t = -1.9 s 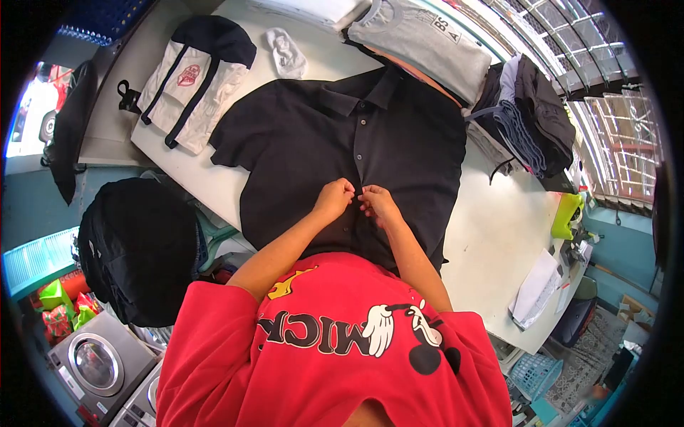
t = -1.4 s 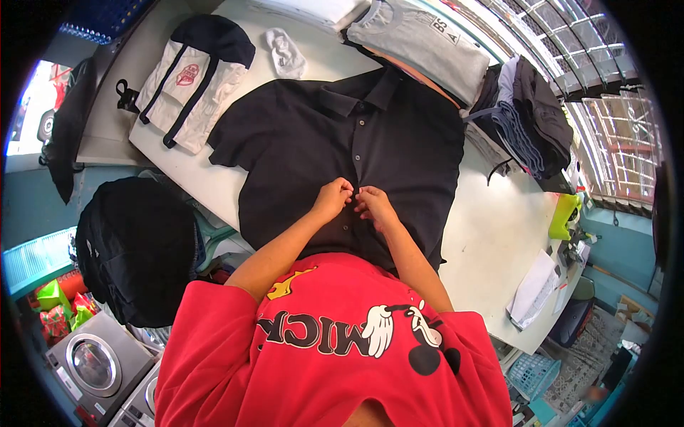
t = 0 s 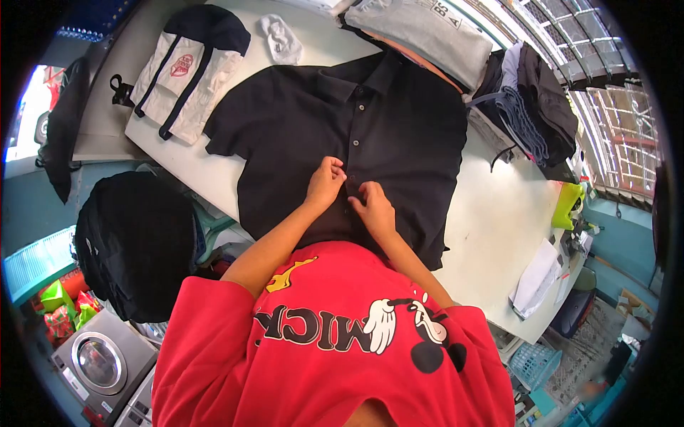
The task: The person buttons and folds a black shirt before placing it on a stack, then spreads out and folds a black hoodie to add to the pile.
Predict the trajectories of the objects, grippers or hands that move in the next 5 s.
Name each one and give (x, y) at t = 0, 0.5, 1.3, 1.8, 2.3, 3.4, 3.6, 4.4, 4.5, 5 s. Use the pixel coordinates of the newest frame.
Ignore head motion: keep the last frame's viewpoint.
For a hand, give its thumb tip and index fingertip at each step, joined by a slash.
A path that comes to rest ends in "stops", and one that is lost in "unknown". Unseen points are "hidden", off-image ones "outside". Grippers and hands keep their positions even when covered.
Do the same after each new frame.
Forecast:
black button-up shirt: (353, 158) (351, 179) (351, 179) (350, 179) (351, 178) (352, 177) (351, 178) (353, 164) (352, 164) (356, 154)
left hand: (346, 178)/(341, 167) (348, 216)/(345, 210) (348, 215)/(347, 210) (349, 213)/(349, 211) (349, 211)/(347, 210) (348, 211)/(345, 204) (348, 211)/(343, 201) (348, 210)/(346, 201) (348, 209)/(346, 200) (316, 119)/(311, 104)
right hand: (357, 199)/(364, 191) (363, 220)/(365, 212) (361, 221)/(361, 218) (359, 216)/(357, 215) (357, 216)/(354, 215) (353, 215)/(357, 215) (352, 216)/(356, 217) (353, 213)/(359, 215) (354, 212)/(358, 213) (418, 128)/(418, 128)

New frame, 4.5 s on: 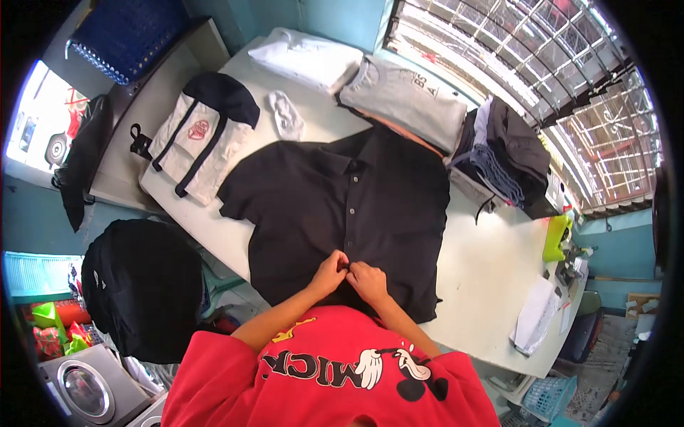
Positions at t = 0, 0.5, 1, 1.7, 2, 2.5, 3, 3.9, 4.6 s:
black button-up shirt: (348, 230) (351, 220) (345, 208) (347, 217) (347, 189) (330, 158) (258, 42) (337, 157) (346, 173)
left hand: (346, 269)/(344, 261) (317, 190)/(313, 177) (330, 133)/(324, 124) (294, 138)/(293, 133) (247, 81)/(252, 74) unknown
right hand: (351, 271)/(355, 272) (404, 193)/(404, 193) (398, 143)/(395, 134) (419, 159)/(423, 152) (469, 107)/(480, 100) unknown

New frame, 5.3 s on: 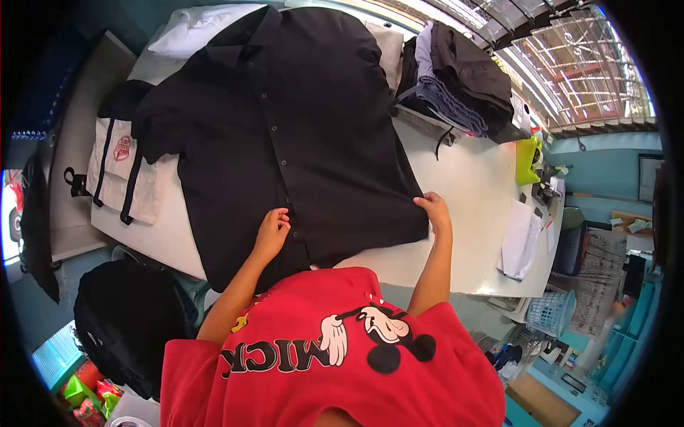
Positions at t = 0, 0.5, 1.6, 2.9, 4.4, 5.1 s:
black button-up shirt: (283, 144) (275, 147) (265, 131) (253, 134) (247, 146) (243, 169)
left hand: (286, 225)/(286, 212) (284, 214)/(284, 203) (289, 198)/(289, 197) (293, 196)/(287, 194) (297, 220)/(289, 210) (281, 265)/(281, 255)
right hand: (416, 201)/(421, 201) (348, 193)/(350, 190) (300, 199)/(301, 198) (302, 188)/(298, 192) (293, 222)/(298, 208) (298, 228)/(301, 212)

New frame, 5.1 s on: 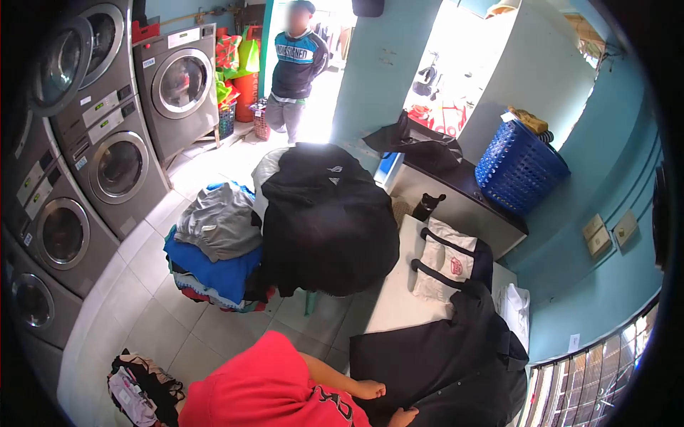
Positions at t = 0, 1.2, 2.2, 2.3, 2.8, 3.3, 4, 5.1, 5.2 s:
black button-up shirt: (454, 374) (444, 376) (442, 390) (441, 390) (443, 391) (447, 388) stops
left hand: (377, 395)/(383, 395) (371, 407)/(374, 406) (396, 405)/(397, 403) (395, 406)/(397, 404) stops
right hand: (400, 406)/(411, 408) (392, 409)/(394, 413) (396, 418)/(395, 417) (396, 416)/(395, 417) (396, 414)/(396, 414) stops

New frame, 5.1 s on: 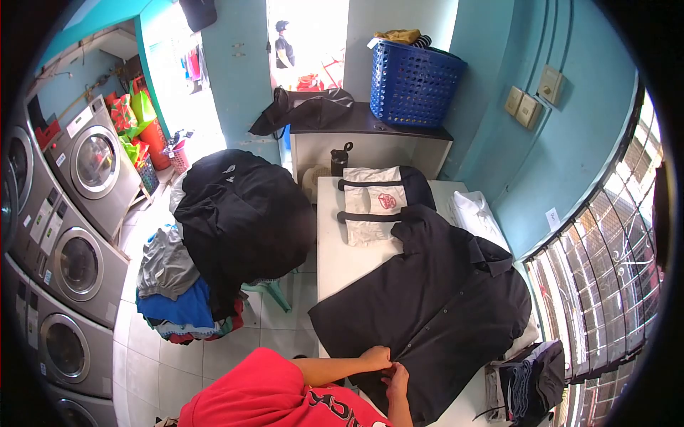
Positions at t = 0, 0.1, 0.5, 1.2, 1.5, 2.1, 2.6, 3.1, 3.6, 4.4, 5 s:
black button-up shirt: (432, 317) (432, 317) (431, 319) (431, 318) (432, 317) (422, 325) (432, 327) (426, 321) (434, 321) (549, 192) (499, 296)
left hand: (390, 364)/(386, 360) (390, 363)/(386, 359) (389, 362)/(386, 357) (389, 359)/(385, 355) (386, 356)/(386, 350) (314, 305)/(314, 293) (312, 305)/(308, 300) (316, 304)/(311, 301) (320, 303)/(319, 296) (421, 50)/(430, 45) (413, 7)/(398, 0)
right hand: (398, 364)/(391, 364) (398, 364)/(390, 363) (397, 363)/(389, 362) (391, 363)/(389, 363) (393, 362)/(393, 364) outside (424, 424)/(433, 415) outside (434, 422)/(438, 423) unknown

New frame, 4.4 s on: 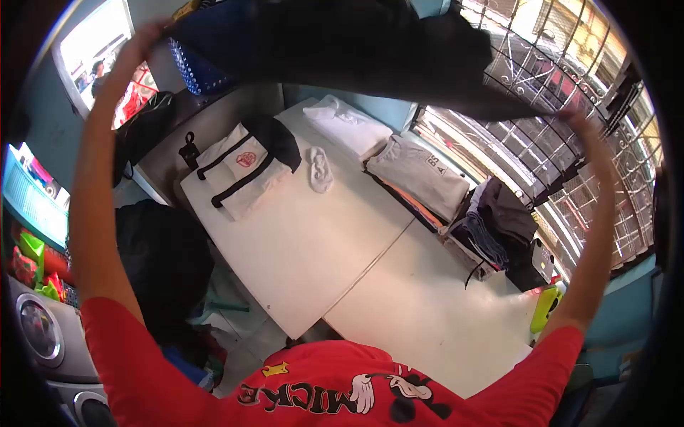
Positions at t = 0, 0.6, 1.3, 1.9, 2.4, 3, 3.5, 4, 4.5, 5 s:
black button-up shirt: (353, 48) (356, 186) (250, 102) (353, 279) (332, 262) (353, 270) (354, 267) (353, 246) (351, 234) (348, 237)
white sock: (320, 170) (320, 170) (320, 170) (320, 170) (320, 170) (320, 170) (320, 170) (319, 172) (342, 125) (324, 130)
left hand: (150, 24)/(162, 11) (103, 10)/(102, 10) unknown
right hand: (580, 123)/(568, 116) (631, 102)/(632, 91) (497, 8)/(488, 4) (484, 242)/(485, 239) (422, 302)/(429, 295) (426, 304)/(441, 297) (432, 289)/(436, 283) (378, 229)/(376, 222) (368, 191)/(375, 180) (354, 199)/(355, 194)

